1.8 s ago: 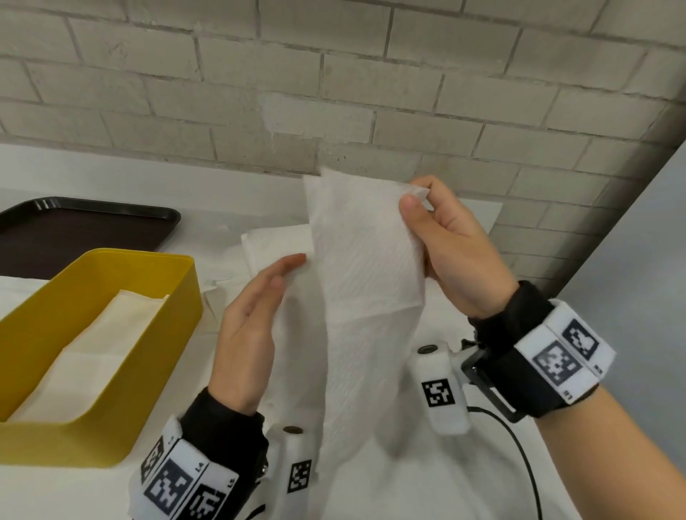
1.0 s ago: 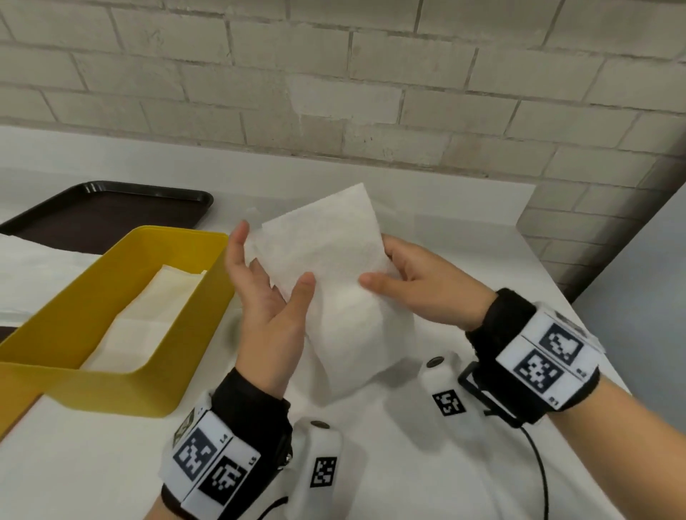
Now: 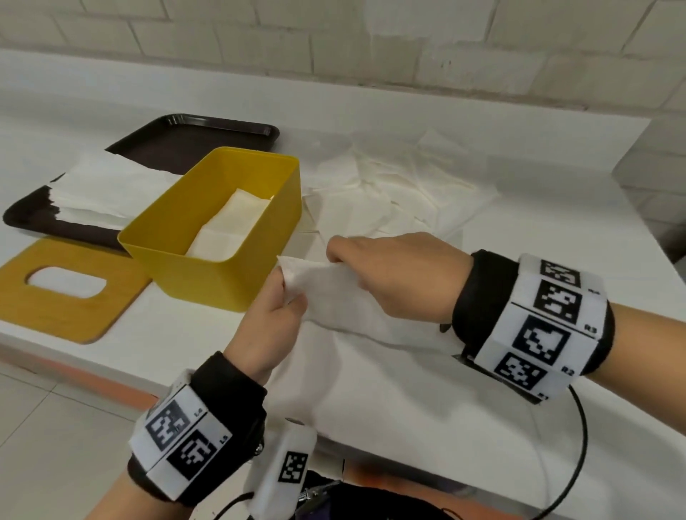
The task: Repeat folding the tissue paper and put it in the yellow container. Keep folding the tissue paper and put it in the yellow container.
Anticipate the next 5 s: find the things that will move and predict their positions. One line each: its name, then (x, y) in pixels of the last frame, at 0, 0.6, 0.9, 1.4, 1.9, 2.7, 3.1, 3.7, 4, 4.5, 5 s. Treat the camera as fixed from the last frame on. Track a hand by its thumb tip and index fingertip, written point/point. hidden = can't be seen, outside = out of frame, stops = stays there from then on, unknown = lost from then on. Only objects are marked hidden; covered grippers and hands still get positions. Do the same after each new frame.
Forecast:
stack of white tissues: (348, 306) (349, 301) (336, 300) (346, 299) (316, 227) (221, 268) (193, 175) (233, 217) (225, 241) (237, 249) (226, 237)
left hand: (303, 297)/(320, 265) (302, 304)/(310, 278) (321, 308)/(319, 271) (327, 289)/(286, 256) (287, 247)/(312, 231) (200, 272)/(219, 219) (166, 222)/(125, 135) (188, 248)/(210, 236) (182, 267)/(200, 254) (230, 270)/(229, 254) (239, 265)/(215, 295)
right hand: (365, 273)/(336, 262) (383, 285)/(364, 269) (363, 286)/(361, 282) (370, 280)/(359, 273) (349, 193)/(340, 184) (266, 183)/(240, 174) (254, 105)/(232, 72) (273, 187)/(262, 186) (264, 196)/(258, 196) (251, 221)/(247, 216) (252, 205)/(252, 213)

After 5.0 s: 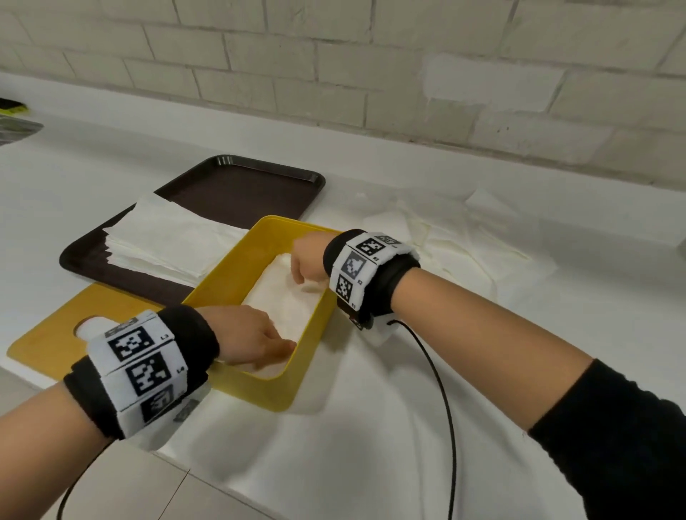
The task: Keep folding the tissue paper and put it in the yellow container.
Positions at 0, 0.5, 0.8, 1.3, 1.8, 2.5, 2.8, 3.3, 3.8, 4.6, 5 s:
stack of white tissues: (279, 306) (270, 312) (264, 317) stops
white folded tissue bundle: hidden (441, 255) (441, 255) (466, 233) (603, 202) (578, 207) (545, 216) (516, 229) (520, 264) (449, 286) (450, 285)
left hand: (292, 341)/(262, 368) (393, 256)/(392, 267) (407, 242)/(394, 220) (406, 234)/(400, 226) (473, 212)/(442, 201) (437, 208)/(455, 221) (457, 230)/(464, 227) (431, 226)/(442, 224) (465, 256)/(454, 268) (376, 292)/(397, 284) (382, 289)/(390, 278)
right hand: (304, 269)/(301, 273) (435, 236)/(430, 234) (405, 234)/(406, 217) (410, 227)/(397, 226) (476, 187)/(473, 185) (446, 248)/(445, 211) (461, 215)/(445, 224) (450, 212)/(445, 214) (471, 226)/(463, 236) (361, 236)/(366, 228) (371, 206)/(373, 209)

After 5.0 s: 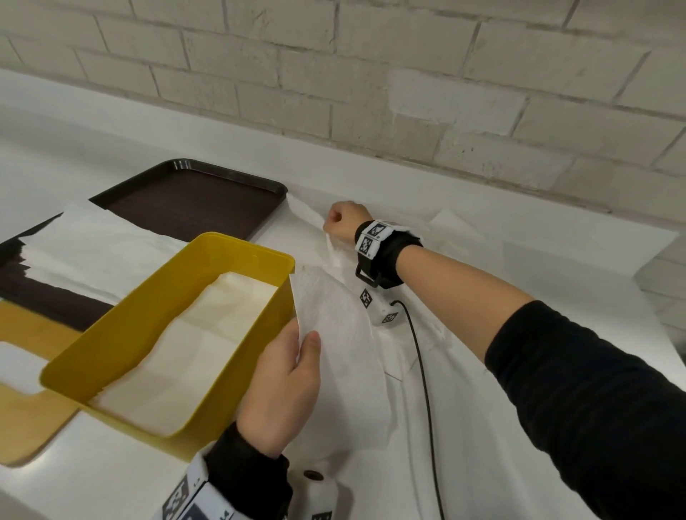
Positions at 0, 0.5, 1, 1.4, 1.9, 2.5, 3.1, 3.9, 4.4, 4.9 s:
white folded tissue bundle: (341, 359) (349, 343) (346, 369) (381, 348) (404, 340) (390, 340) (392, 343) (392, 339) (437, 426) (465, 430)
white tissue sheet: (313, 220) (385, 179) (369, 302) (381, 330) (404, 340) hidden hidden hidden hidden hidden
white tissue sheet: hidden hidden hidden hidden hidden (457, 237) (454, 239) (527, 248) (475, 341) (476, 429)
left hand: (318, 323)/(332, 309) (325, 316)/(277, 244) (341, 285)/(373, 295) (344, 294)/(370, 315) (391, 302)/(407, 282) (363, 297)/(381, 289) (372, 303)/(370, 317) (387, 303)/(404, 287) (435, 341)/(453, 331) (467, 362)/(470, 352)
right hand: (328, 223)/(330, 227) (404, 162)/(410, 161) (377, 325)/(378, 326) (401, 286)/(407, 260) (432, 287)/(420, 277) (472, 254)/(487, 242) (466, 250)/(463, 253) (566, 204)/(583, 211) (520, 303)/(520, 292) (501, 319)/(491, 326)

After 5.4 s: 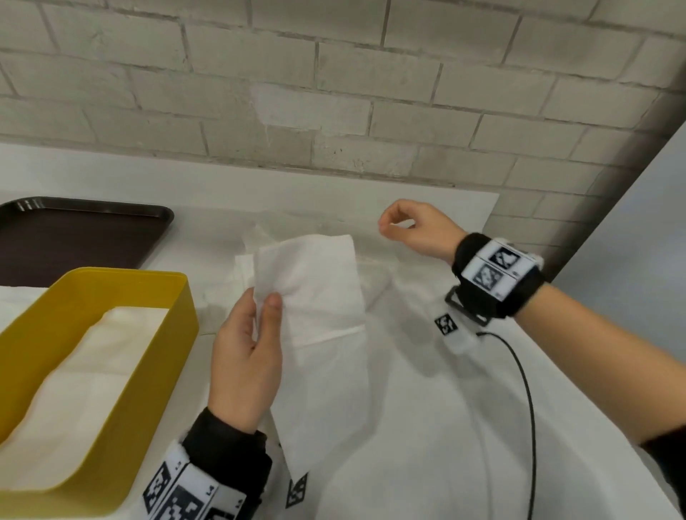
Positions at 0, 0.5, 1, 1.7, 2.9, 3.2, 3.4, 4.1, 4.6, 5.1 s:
white folded tissue bundle: (316, 345) (298, 330) (300, 328) (304, 328) (297, 323) (327, 356) (336, 379) (316, 358) (323, 371) (337, 362)
white tissue sheet: hidden (358, 250) (351, 238) (357, 235) (363, 204) (355, 259) (346, 298) (328, 302) (306, 298) (327, 290)
left hand: (276, 291)/(295, 281) (262, 286)/(279, 282) (267, 292)/(277, 307) (271, 285)/(278, 272) (253, 286)/(220, 236) (288, 291)/(314, 274) (299, 275)/(334, 279) (301, 297)/(322, 302) (272, 283)/(306, 314) (288, 269)/(326, 283)
right hand: (378, 228)/(376, 227) (378, 232)/(388, 221) (372, 230)/(371, 227) (388, 232)/(389, 228) (386, 164)/(382, 165) (372, 209)/(368, 203) (353, 249)/(343, 238) (317, 253)/(309, 247) (308, 354)/(302, 296) (366, 312)/(352, 310)

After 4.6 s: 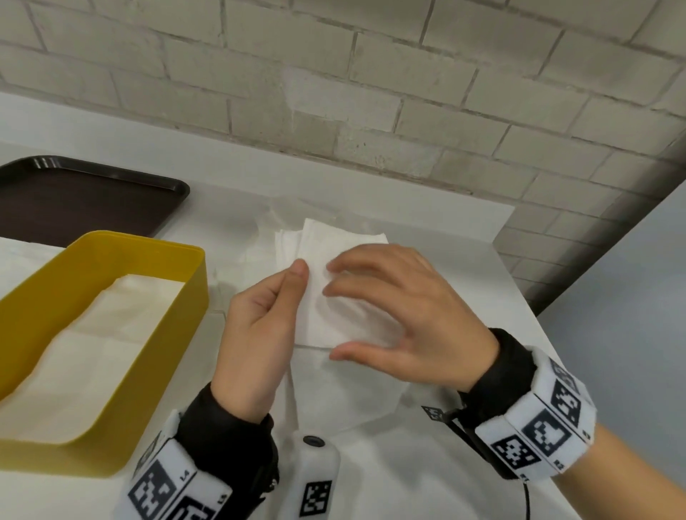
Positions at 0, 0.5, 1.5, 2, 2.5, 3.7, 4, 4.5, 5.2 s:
white folded tissue bundle: (343, 359) (361, 352) (331, 340) (311, 341) (270, 418) (260, 396) (265, 396) (308, 353) (154, 348)
white tissue sheet: (334, 284) (355, 279) (332, 335) hidden hidden hidden hidden hidden hidden
left hand: (303, 265)/(329, 301) (318, 254)/(356, 272) (304, 276)/(321, 256) (251, 315)/(184, 241) (223, 399)/(216, 371) (232, 402)/(233, 361) (241, 398)/(246, 352) (275, 355)/(276, 316) (117, 364)/(154, 355)
right hand: (329, 341)/(327, 282) (390, 305)/(374, 302) (300, 244)/(314, 161) (331, 318)/(321, 299) (291, 393)/(285, 364) (291, 373)/(289, 353) (286, 368)/(291, 360) (330, 294)/(320, 292) (211, 259)/(194, 244)

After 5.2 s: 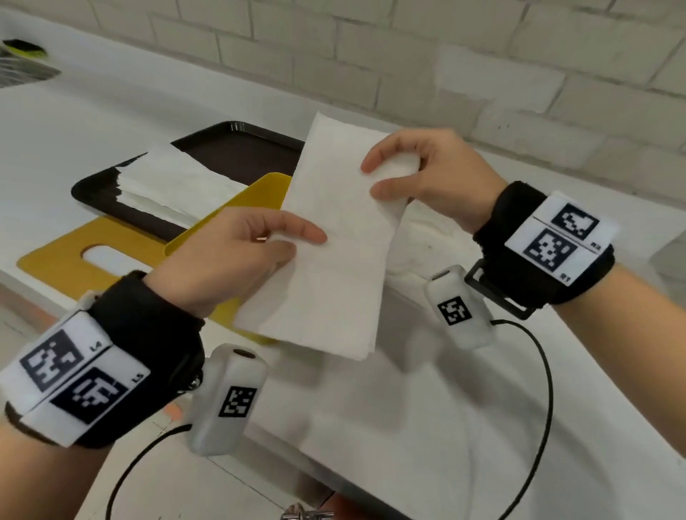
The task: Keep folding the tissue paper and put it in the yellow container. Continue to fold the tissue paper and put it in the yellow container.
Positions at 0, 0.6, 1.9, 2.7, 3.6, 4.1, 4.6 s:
white folded tissue bundle: (334, 238) (278, 249) (274, 256) (280, 245) stops
white tissue sheet: hidden hidden hidden (416, 277) (470, 237) (481, 240) (448, 247)
left hand: (300, 251)/(330, 246) (226, 273)/(254, 249) (257, 274)/(251, 294) (407, 266)/(396, 246) (479, 198)/(480, 204) (468, 169)/(482, 196) (433, 205)/(449, 208)
right hand: (372, 191)/(366, 174) (313, 213)/(302, 210) (291, 211)/(287, 216) (428, 291)/(426, 260) (482, 223)/(479, 203) (497, 225)/(507, 222) (472, 260)/(482, 260)

